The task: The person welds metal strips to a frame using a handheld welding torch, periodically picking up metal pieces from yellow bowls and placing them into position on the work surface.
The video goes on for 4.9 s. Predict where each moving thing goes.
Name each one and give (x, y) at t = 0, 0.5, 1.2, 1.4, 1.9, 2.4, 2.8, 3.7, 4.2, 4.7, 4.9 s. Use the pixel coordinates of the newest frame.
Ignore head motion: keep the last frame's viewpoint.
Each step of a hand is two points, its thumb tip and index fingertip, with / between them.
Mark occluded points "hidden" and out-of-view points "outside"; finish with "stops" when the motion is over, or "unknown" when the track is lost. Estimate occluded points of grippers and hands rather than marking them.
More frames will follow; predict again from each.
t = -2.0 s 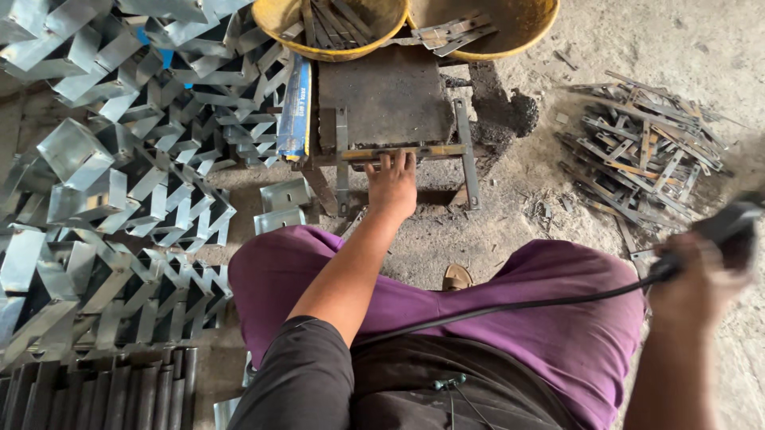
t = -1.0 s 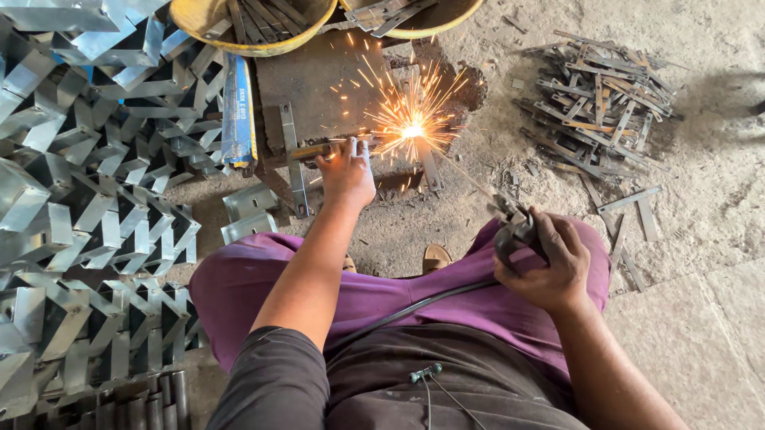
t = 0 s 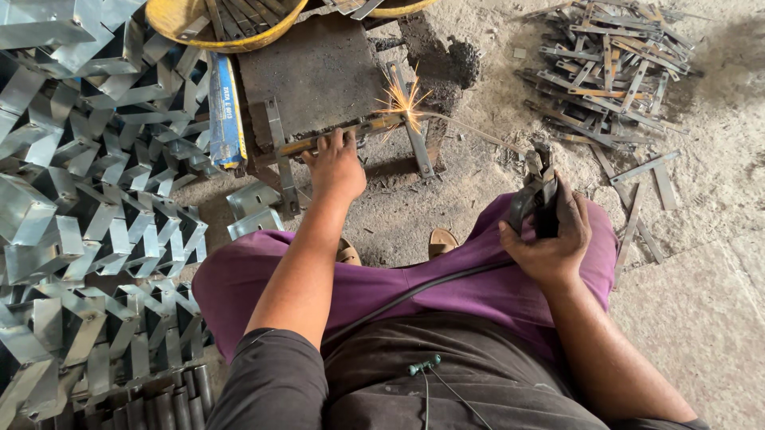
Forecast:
black welding electrode holder with cable: (537, 197) (553, 187) (529, 200) (528, 200) (556, 188) (509, 220) (511, 214) (534, 197) (542, 197) (550, 195) (551, 195)
right hand: (505, 223)/(546, 184) (517, 210)/(547, 181) (497, 225)/(545, 180) (498, 227)/(540, 182) (521, 208)/(548, 187) (493, 237)/(533, 201) (487, 237)/(532, 190) (501, 222)/(537, 193) (505, 222)/(541, 193) (517, 218)/(552, 183) (519, 217)/(557, 180)

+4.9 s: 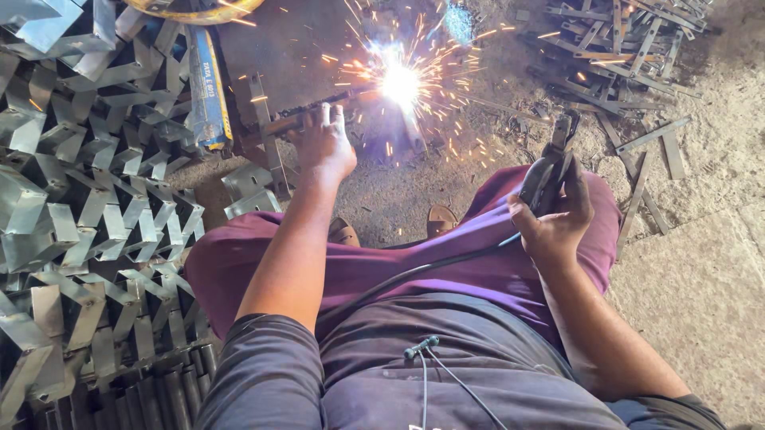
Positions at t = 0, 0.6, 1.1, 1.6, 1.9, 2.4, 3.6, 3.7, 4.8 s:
black welding electrode holder with cable: (549, 173) (546, 173) (549, 159) (304, 262) (267, 268) (242, 260) (223, 255) stops
left hand: (343, 148)/(334, 105) (341, 145)/(334, 106) (346, 143)/(335, 105) (338, 146)/(331, 102) (343, 145)/(336, 100) (355, 142)/(344, 100) (365, 133)/(350, 93) stops
right hand: (515, 198)/(555, 157) (513, 199)/(546, 164) (493, 186)/(553, 137) (327, 287)/(291, 255) (289, 294)/(245, 272) (265, 285)/(222, 261) (257, 279)/(198, 255) (258, 278)/(197, 254) (257, 280)/(202, 247)

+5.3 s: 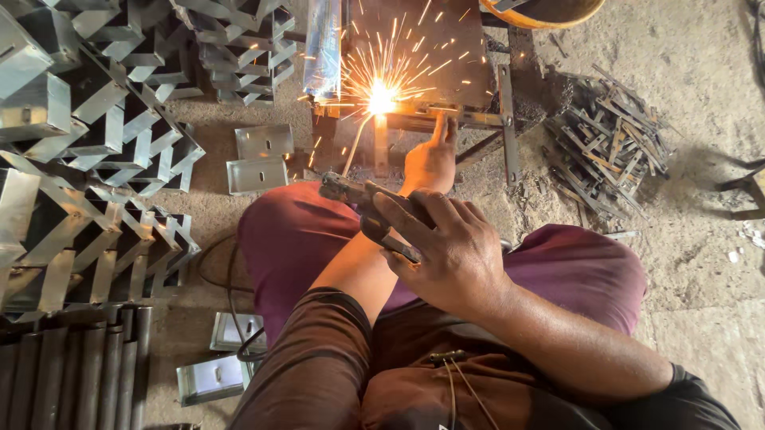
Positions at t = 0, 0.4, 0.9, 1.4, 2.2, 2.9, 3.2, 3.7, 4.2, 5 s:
black welding electrode holder with cable: (382, 209) (453, 181) (584, 211) (581, 220) (572, 203) (557, 205) (556, 205) (561, 209) (562, 207) (584, 203)
H-shaped metal strip frame: (442, 113) (442, 113) (442, 113) (432, 137) (421, 62) (430, 56) (432, 58) (425, 61) (423, 60) (436, 58)
left hand: (442, 156)/(451, 116) (395, 161)/(415, 139) (434, 151)/(439, 126) (421, 135)/(420, 135) (409, 73)/(409, 58) (420, 73)/(420, 59) (418, 76)/(420, 66) (412, 76)/(412, 65) (411, 73)/(411, 64) (418, 70)/(420, 60)
right hand: (389, 254)/(379, 195) (442, 205)/(464, 167) (597, 193)/(607, 190) (592, 201)/(599, 198) (552, 210)/(570, 195) (533, 220)/(566, 187) (534, 216)/(558, 192) (540, 213)/(572, 186) (543, 212)/(559, 193) (559, 200)/(587, 195)

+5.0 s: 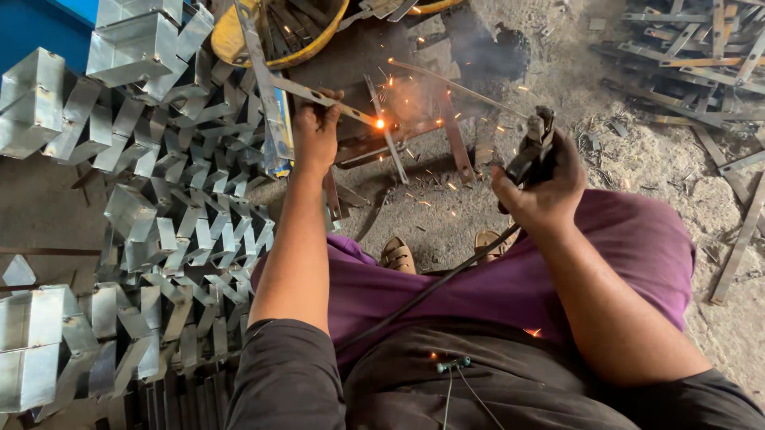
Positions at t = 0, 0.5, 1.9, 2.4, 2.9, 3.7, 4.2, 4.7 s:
black welding electrode holder with cable: (531, 155) (563, 151) (492, 183) (491, 183) (494, 183) (520, 174) outside hidden
H-shaped metal strip frame: (325, 102) (272, 120) (327, 101) (326, 102) (326, 101) (324, 99) (325, 154) (715, 3)
left hand: (337, 107)/(333, 100) (314, 113)/(331, 97) (352, 115)/(350, 116) (354, 114)/(351, 115) (355, 113)/(351, 113) (355, 109)/(350, 111) (346, 159)/(348, 138) outside
right hand: (496, 167)/(531, 145) (533, 155)/(564, 137) (469, 199)/(489, 164) (471, 201)/(492, 156) (471, 201)/(492, 160) (490, 178)/(517, 151) outside (665, 280)/(637, 270)

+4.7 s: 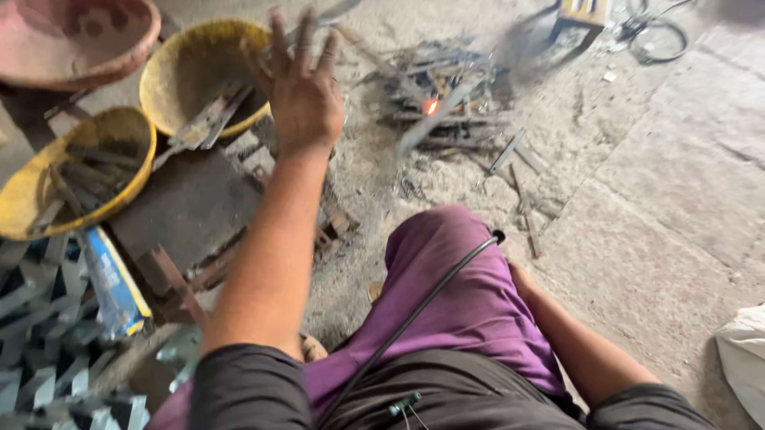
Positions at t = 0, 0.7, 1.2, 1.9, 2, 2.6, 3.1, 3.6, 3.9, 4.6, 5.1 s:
grey flat metal strip: hidden hidden hidden hidden hidden hidden (89, 178) (229, 239) (239, 251) (215, 285) (145, 304)
rust-stained flat metal strip: hidden hidden hidden hidden hidden hidden (107, 176) (264, 244) (290, 234) (282, 205) (302, 208)
left hand: (327, 76)/(338, 42) (262, 264)/(257, 251) (297, 265)/(290, 249) (287, 261)/(288, 243) (284, 261)/(284, 243) (273, 268)/(271, 251) (261, 259)/(265, 249) (255, 250)/(264, 249) (248, 261)/(253, 254) (216, 288)/(224, 277) (155, 351)/(152, 336)
right hand: (497, 252)/(480, 254) (508, 184)/(517, 197) (258, 202)/(270, 193) (129, 185)/(142, 171) (136, 176)/(147, 159) (171, 161)/(172, 149) (123, 156)/(95, 149) (297, 257)/(295, 239) (317, 250)/(316, 230) (321, 244)/(314, 210) (330, 255)/(311, 241)

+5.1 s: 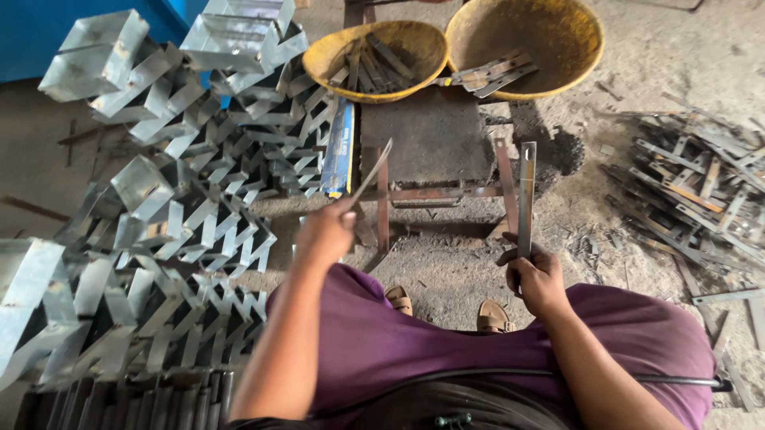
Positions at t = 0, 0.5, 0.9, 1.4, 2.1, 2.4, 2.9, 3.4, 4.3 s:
grey flat metal strip: (365, 185) (313, 209) (315, 200) (319, 198) (313, 193) (312, 199) (329, 190) (371, 193) (374, 192)
rust-stained flat metal strip: (526, 209) (504, 211) (490, 217) (472, 215) (479, 208) (480, 210) (499, 210) (492, 214) (479, 214)
left hand: (348, 222)/(348, 209) (305, 206)/(304, 211) (323, 197)/(322, 202) (325, 196)/(322, 202) (317, 194)/(316, 199) (312, 200)/(312, 204) (331, 219)/(320, 210) (380, 199)/(372, 193) (383, 206)/(367, 191)
right hand: (517, 262)/(507, 238) (505, 264)/(494, 243) (495, 266)/(485, 255) (482, 264)/(471, 249) (484, 260)/(474, 238) (485, 260)/(477, 242) (494, 259)/(485, 251) (490, 259)/(485, 245) (482, 262)/(486, 242)

